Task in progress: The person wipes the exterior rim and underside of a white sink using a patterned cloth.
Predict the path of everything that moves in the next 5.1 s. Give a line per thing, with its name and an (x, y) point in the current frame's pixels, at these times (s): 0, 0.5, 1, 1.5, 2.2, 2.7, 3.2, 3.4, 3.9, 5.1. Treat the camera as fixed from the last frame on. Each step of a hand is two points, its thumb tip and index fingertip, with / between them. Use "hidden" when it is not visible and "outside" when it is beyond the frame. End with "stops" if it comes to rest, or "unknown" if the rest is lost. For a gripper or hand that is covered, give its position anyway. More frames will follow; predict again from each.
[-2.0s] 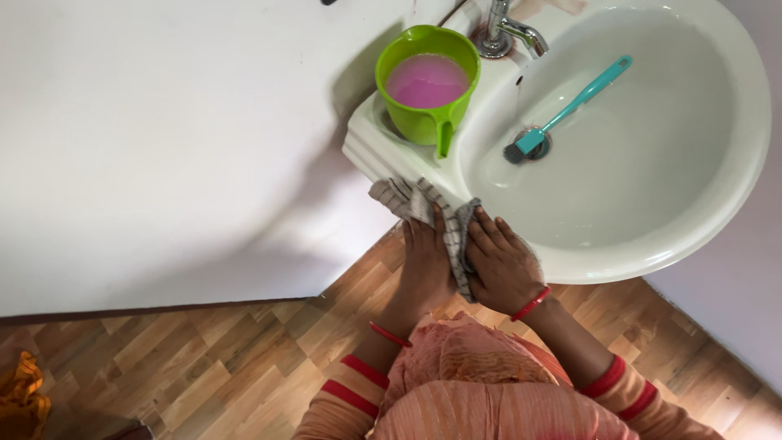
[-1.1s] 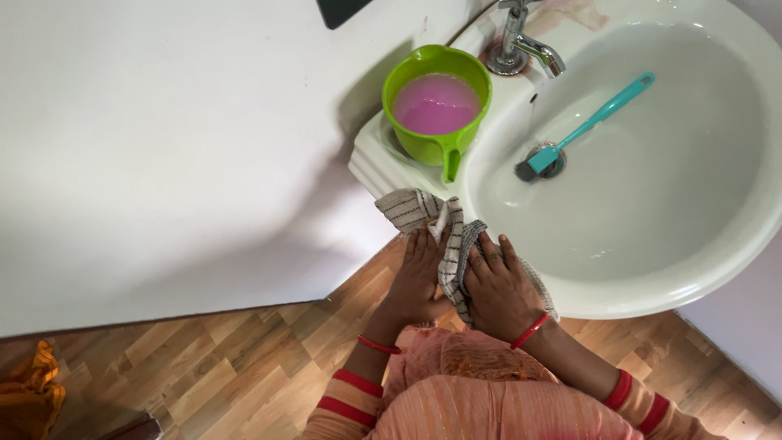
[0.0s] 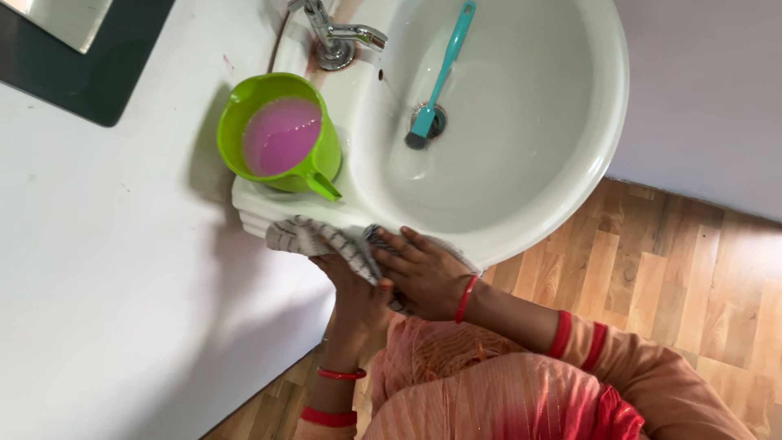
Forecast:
grey striped cloth: (348, 248) (421, 244) (495, 237) (500, 222) (539, 165) (544, 124) (538, 89) (531, 71) (509, 49) (524, 201)
left hand: (382, 284)/(336, 235) (510, 289)/(451, 231) (592, 289)/(532, 222) (540, 261)/(527, 216) (571, 212)/(569, 157) (588, 172)/(572, 119) (589, 121)/(562, 76) (582, 94)/(553, 57) (556, 43)/(522, 14) (546, 240)/(555, 206)
right hand: (396, 303)/(374, 261) (491, 288)/(478, 267) (544, 241)/(532, 205) (536, 232)/(531, 196) (575, 156)/(563, 121) (559, 111)/(549, 89) (544, 72)/(524, 58) (531, 52)/(512, 42) (498, 16)/outside (543, 196)/(533, 175)

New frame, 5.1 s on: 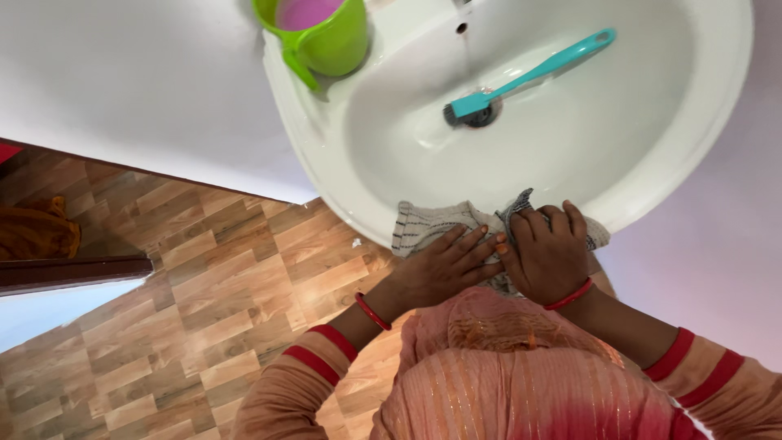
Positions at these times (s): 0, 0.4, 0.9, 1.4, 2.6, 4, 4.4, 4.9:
grey striped cloth: (489, 232) (404, 220) (376, 211) (461, 225) (586, 133) (614, 98) (607, 61) (608, 53)
left hand: (479, 278)/(508, 258) (385, 264)/(404, 256) (382, 257)/(382, 238) (479, 271)/(494, 233) (616, 166)/(633, 120) (687, 104)/(647, 58) (695, 53)/(650, 2) (701, 38)/outside
right hand: (503, 239)/(515, 218) (402, 259)/(416, 223) (382, 234)/(390, 205) (506, 224)/(519, 200) (637, 114)/(631, 99) (609, 55)/(619, 9) (591, 21)/outside (601, 1)/outside

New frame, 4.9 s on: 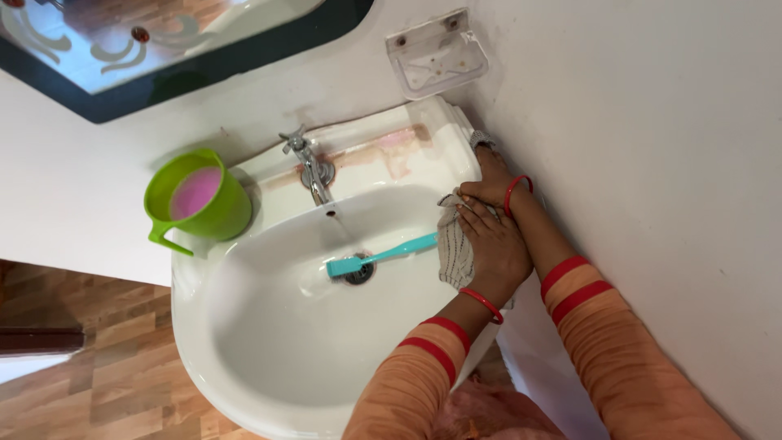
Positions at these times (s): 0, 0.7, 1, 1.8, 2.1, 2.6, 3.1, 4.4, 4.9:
grey striped cloth: (464, 232) (462, 290) (423, 321) (404, 336) (435, 312) (424, 333) (330, 367) (283, 364) (283, 381)
left hand: (525, 240)/(489, 203) (476, 350)/(489, 306) (417, 377)/(444, 351) (412, 374)/(444, 345) (454, 349)/(476, 312) (433, 369)/(463, 351) (334, 403)/(352, 398) (298, 415)/(300, 375) (304, 422)/(303, 385)
right hand: (461, 190)/(477, 147) (478, 258)/(497, 222) (444, 295)/(463, 263) (437, 303)/(433, 280) (465, 275)/(455, 255) (468, 305)/(458, 295) (376, 362)/(378, 344) (327, 409)/(323, 379) (312, 409)/(322, 379)

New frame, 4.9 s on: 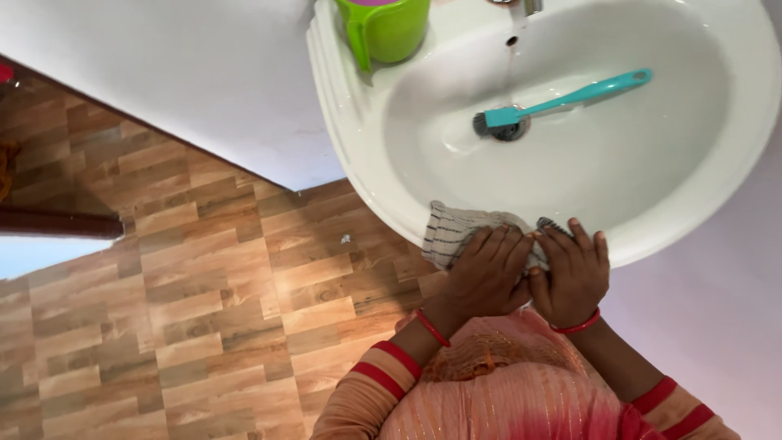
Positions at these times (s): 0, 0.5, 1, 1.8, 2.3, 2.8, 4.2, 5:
grey striped cloth: (491, 235) (444, 214) (408, 164) (366, 147) (402, 194) (478, 232) (375, 144) (422, 211)
left hand: (532, 272)/(528, 234) (475, 268)/(469, 225) (414, 220)/(418, 178) (373, 187)/(361, 145) (437, 250)/(431, 208) (529, 268)/(532, 223) (375, 176)/(377, 139) (450, 252)/(465, 220)
right hand: (537, 260)/(541, 232) (472, 260)/(479, 226) (408, 215)/(426, 179) (365, 190)/(369, 147) (436, 247)/(441, 217) (544, 265)/(544, 230) (375, 173)/(385, 142) (468, 250)/(473, 232)

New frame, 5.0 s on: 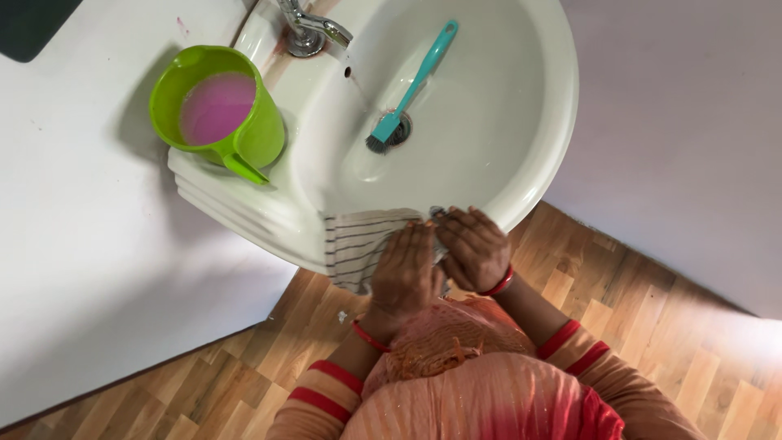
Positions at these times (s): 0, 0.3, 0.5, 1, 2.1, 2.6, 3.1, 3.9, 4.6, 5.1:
grey striped cloth: (389, 244) (426, 241) (431, 237) (370, 246) (267, 216) (258, 205) (281, 226) (393, 254) (336, 254) (281, 219)
left hand: (437, 256)/(425, 223) (480, 234)/(461, 206) (482, 239)/(465, 204) (416, 279)/(412, 240) (288, 245)/(276, 214) (278, 229)/(262, 198) (307, 248)/(282, 219) (441, 276)/(438, 244) (366, 278)/(361, 252) (303, 247)/(287, 215)
right hand: (447, 242)/(438, 225) (490, 217)/(475, 202) (493, 221)/(479, 202) (426, 262)/(423, 245) (278, 254)/(273, 220) (267, 239)/(252, 202) (308, 260)/(290, 226) (468, 250)/(449, 244) (394, 270)/(370, 256) (313, 254)/(289, 222)

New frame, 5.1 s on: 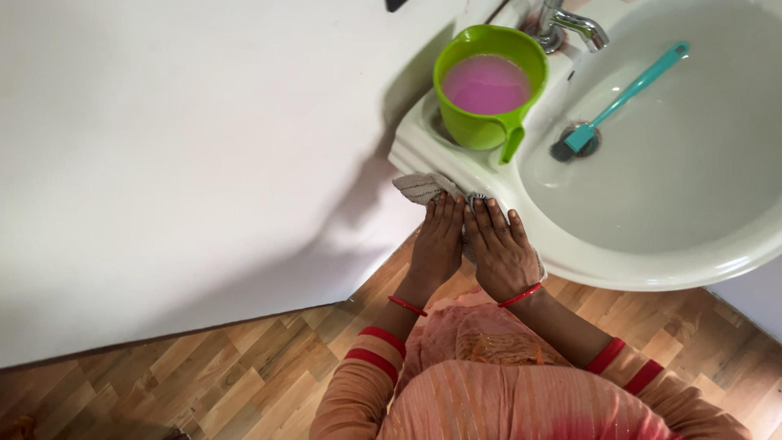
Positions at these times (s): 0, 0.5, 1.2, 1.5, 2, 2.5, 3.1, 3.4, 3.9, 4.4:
grey striped cloth: (455, 202) (416, 172) (476, 236) (537, 272) (626, 271) (587, 274) (596, 279) (662, 278) (606, 275) (596, 269)
left hand: (460, 233)/(460, 199) (421, 194)/(413, 157) (487, 265)/(470, 228) (548, 296)/(547, 263) (636, 291)/(655, 257) (593, 286)/(594, 258) (514, 249)/(525, 224) (526, 247)/(533, 228) (545, 271)/(557, 242) (578, 286)/(606, 256)
right hand: (483, 243)/(472, 206) (430, 207)/(421, 170) (508, 261)/(485, 237) (568, 293)/(560, 277) (676, 269)/(648, 270) (635, 278)/(621, 262) (742, 230)/(718, 205) outside (700, 238)/(711, 224) (668, 226)/(684, 236)

